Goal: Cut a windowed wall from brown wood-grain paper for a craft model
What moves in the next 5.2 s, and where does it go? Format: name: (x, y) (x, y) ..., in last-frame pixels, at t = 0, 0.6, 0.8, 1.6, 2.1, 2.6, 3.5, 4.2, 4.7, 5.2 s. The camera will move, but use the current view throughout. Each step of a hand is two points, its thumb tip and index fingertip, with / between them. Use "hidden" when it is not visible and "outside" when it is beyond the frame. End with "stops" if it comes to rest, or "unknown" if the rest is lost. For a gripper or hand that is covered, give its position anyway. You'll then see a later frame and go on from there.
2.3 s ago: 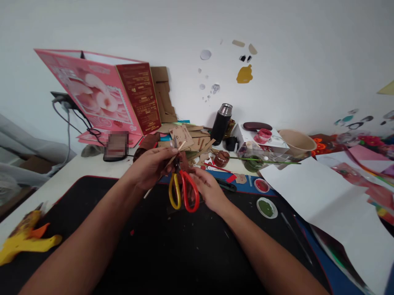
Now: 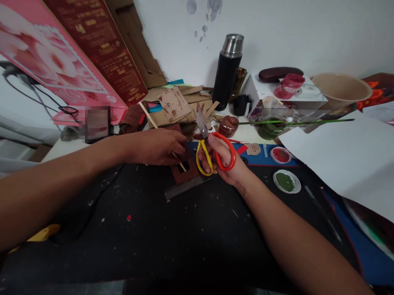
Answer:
thin wooden stick: (163, 137) (166, 136) (167, 135) (171, 136) (170, 138) (171, 139) (170, 141) (157, 133) (144, 125) (149, 121)
right hand: (208, 133)/(195, 141) (208, 133)/(196, 142) (206, 133)/(192, 141) (204, 135)/(196, 145) (204, 135)/(194, 143) (202, 137)/(192, 148) (199, 139)/(194, 154) (200, 139)/(199, 159) (200, 139)/(200, 154) (200, 142)/(202, 152)

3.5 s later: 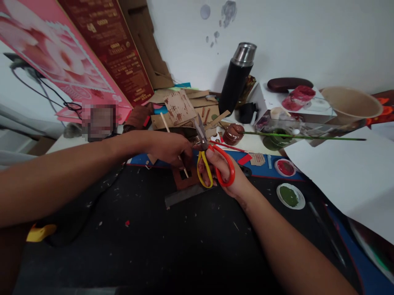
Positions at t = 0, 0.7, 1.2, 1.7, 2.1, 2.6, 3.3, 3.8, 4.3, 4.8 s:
scissors with red and yellow handles: (209, 152) (209, 152) (211, 152) (214, 152) (212, 154) (199, 161) (202, 161) (201, 161) (203, 158) (207, 160)
thin wooden stick: (174, 146) (162, 138) (150, 130) (155, 127) (154, 128) (149, 131) (151, 136) (154, 136) (157, 130) (153, 134)
right hand: (205, 149)/(199, 162) (206, 149)/(203, 168) (207, 149)/(205, 164) (206, 154)/(207, 162) (201, 160)/(203, 158) (187, 172)/(189, 158) (188, 168)/(190, 160) (188, 168)/(192, 163) (191, 166)/(192, 158) (194, 165)/(199, 165)

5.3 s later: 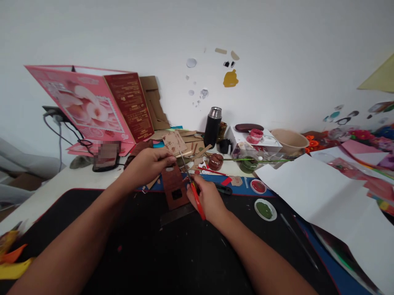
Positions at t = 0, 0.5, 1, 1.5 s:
left hand: (175, 158)/(175, 166) (169, 159)/(171, 159) (175, 158)/(172, 163) (177, 157)/(176, 162)

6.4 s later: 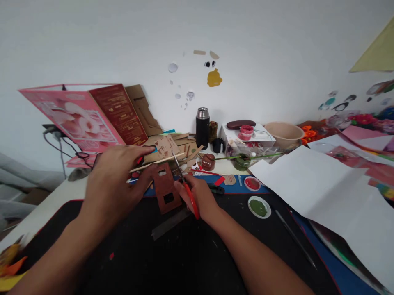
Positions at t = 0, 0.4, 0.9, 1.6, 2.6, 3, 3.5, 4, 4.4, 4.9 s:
thin wooden stick: (149, 165) (143, 168) (136, 169) (142, 165) (137, 169) (136, 172) (137, 168) (136, 174) (142, 172) (145, 173)
left hand: (151, 165)/(148, 153) (158, 165)/(161, 159) (141, 171)/(152, 165) (159, 163)/(163, 159) (158, 165)/(161, 164) (159, 164)/(162, 162) (156, 166)/(162, 160) (160, 170)/(165, 165) (167, 165)/(168, 171) (173, 165)/(161, 178)
right hand: (174, 183)/(178, 189) (170, 186)/(178, 191) (165, 192)/(172, 188) (174, 183)/(181, 193) (168, 188)/(174, 190) (163, 198)/(169, 186) (165, 195)/(170, 186) (170, 185)/(178, 196) (173, 186)/(178, 194) (176, 186)/(177, 191)

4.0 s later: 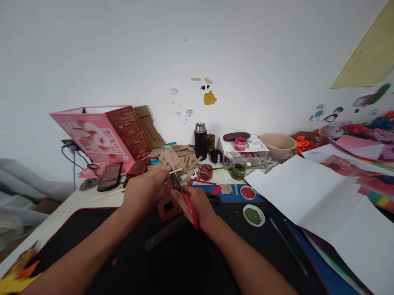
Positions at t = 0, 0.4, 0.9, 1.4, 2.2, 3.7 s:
thin wooden stick: (140, 183) (146, 181) (148, 182) (148, 178) (138, 186) (138, 181)
left hand: (161, 179)/(166, 175) (167, 175)/(168, 180) (172, 174)/(162, 186) (168, 174)/(170, 170) (158, 185)/(169, 178) (162, 174)/(166, 171)

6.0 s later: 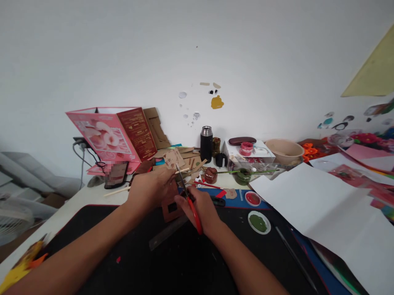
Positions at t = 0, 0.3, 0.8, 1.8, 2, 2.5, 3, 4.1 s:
thin wooden stick: (149, 181) (145, 182) (144, 188) (159, 180) (155, 181) (148, 180) (147, 185) (157, 181)
left hand: (168, 176)/(173, 172) (163, 179)/(172, 172) (170, 183)/(169, 185) (178, 177)/(175, 183) (175, 176)/(176, 173) (164, 180)/(173, 172) (164, 186)/(171, 181) (180, 177)/(171, 186)
right hand: (174, 197)/(182, 200) (171, 201)/(178, 199) (177, 201)/(179, 208) (184, 194)/(183, 200) (184, 192)/(184, 198) (177, 198)/(183, 201) (175, 200)/(180, 205) (181, 197)/(182, 202)

